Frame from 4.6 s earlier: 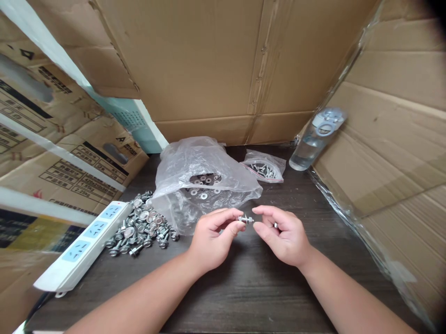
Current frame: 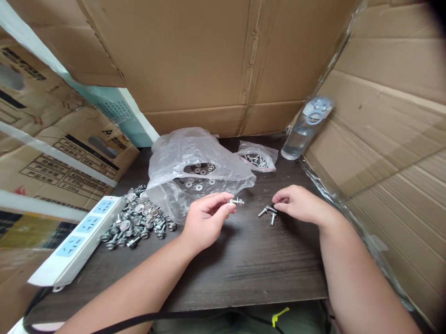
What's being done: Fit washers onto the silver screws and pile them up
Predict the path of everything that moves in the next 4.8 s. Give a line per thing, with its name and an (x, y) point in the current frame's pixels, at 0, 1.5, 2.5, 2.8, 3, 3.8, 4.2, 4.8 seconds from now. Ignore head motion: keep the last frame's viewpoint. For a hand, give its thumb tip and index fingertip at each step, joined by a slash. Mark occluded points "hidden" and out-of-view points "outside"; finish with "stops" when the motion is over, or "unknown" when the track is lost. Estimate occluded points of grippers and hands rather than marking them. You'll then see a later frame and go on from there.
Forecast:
silver screw with washers: (237, 202) (238, 204) (239, 203) (244, 211) stops
left hand: (233, 205)/(235, 201) (237, 207)/(237, 203) (237, 207)/(237, 203) (241, 213)/(244, 211) (241, 213)/(244, 212) (241, 211)/(244, 209) (242, 213)/(244, 211) (244, 214)/(244, 208)
right hand: (277, 206)/(274, 208) (270, 199)/(267, 195) (279, 185)/(272, 188) (248, 218)/(243, 215) (248, 215)/(246, 220) (247, 214)/(244, 211) (248, 213)/(245, 215) (248, 214)/(245, 215)

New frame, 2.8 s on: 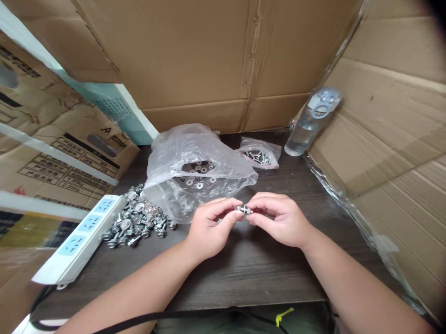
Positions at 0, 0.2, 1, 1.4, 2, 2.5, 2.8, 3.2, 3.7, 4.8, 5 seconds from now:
right hand: (249, 218)/(244, 215) (249, 214)/(247, 220) (248, 213)/(245, 210) (248, 213)/(246, 215) (249, 214)/(245, 215) (260, 200)/(255, 205) (271, 197)/(264, 196) (252, 213)/(247, 214) (248, 212)/(246, 211) (250, 207)/(252, 217) (252, 208)/(251, 210)

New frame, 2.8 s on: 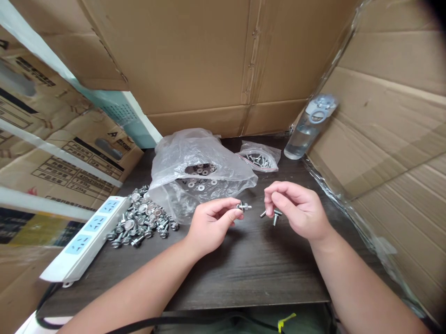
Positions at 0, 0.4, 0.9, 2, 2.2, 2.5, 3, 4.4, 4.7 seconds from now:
right hand: (270, 198)/(264, 198) (252, 213)/(247, 215) (248, 213)/(246, 212) (250, 208)/(252, 217) (252, 209)/(251, 211) (249, 215)/(248, 214) (251, 214)/(248, 213) (251, 217)/(247, 212) (250, 216)/(249, 217)

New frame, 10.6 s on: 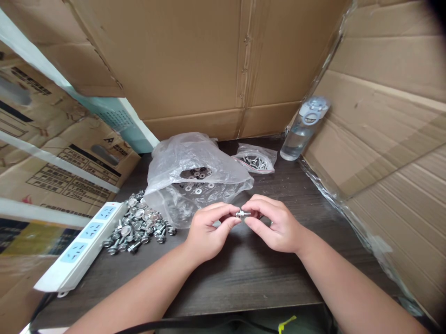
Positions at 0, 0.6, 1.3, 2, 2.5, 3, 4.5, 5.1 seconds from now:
right hand: (247, 221)/(243, 215) (249, 218)/(244, 215) (248, 220)/(244, 216) (249, 219)/(244, 216) (246, 214)/(253, 233) (246, 221)/(243, 221) (245, 220)/(242, 223) (246, 217)/(241, 218)

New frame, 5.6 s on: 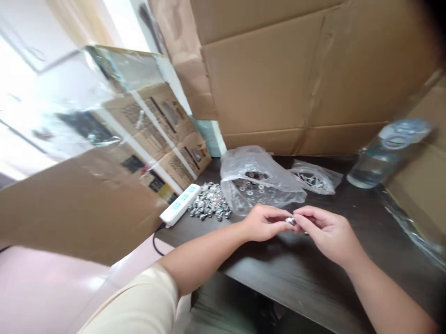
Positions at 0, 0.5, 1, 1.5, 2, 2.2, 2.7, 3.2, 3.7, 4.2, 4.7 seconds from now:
silver screw with washers: (291, 221) (197, 199) hidden hidden hidden hidden hidden hidden hidden hidden hidden
bare silver screw: hidden hidden hidden hidden (310, 225) (310, 225) (296, 220) (283, 215) (283, 236) (282, 235) (281, 233)
left hand: (296, 228)/(297, 221) (201, 200)/(199, 200) (190, 182)/(188, 183) (246, 238)/(238, 246) (290, 275)/(281, 272) (287, 272)/(277, 269) (287, 238)/(280, 242) (280, 220)/(286, 221) (283, 245)/(283, 238) (282, 245)/(281, 237) (280, 240)/(282, 235)
right hand: (294, 218)/(292, 219) (295, 227)/(294, 226) (293, 221)/(292, 223) (302, 212)/(301, 217) (319, 208)/(316, 212) (316, 222)/(310, 220) (300, 225)/(289, 220) (284, 215)/(285, 218) (252, 194)/(249, 193) stops

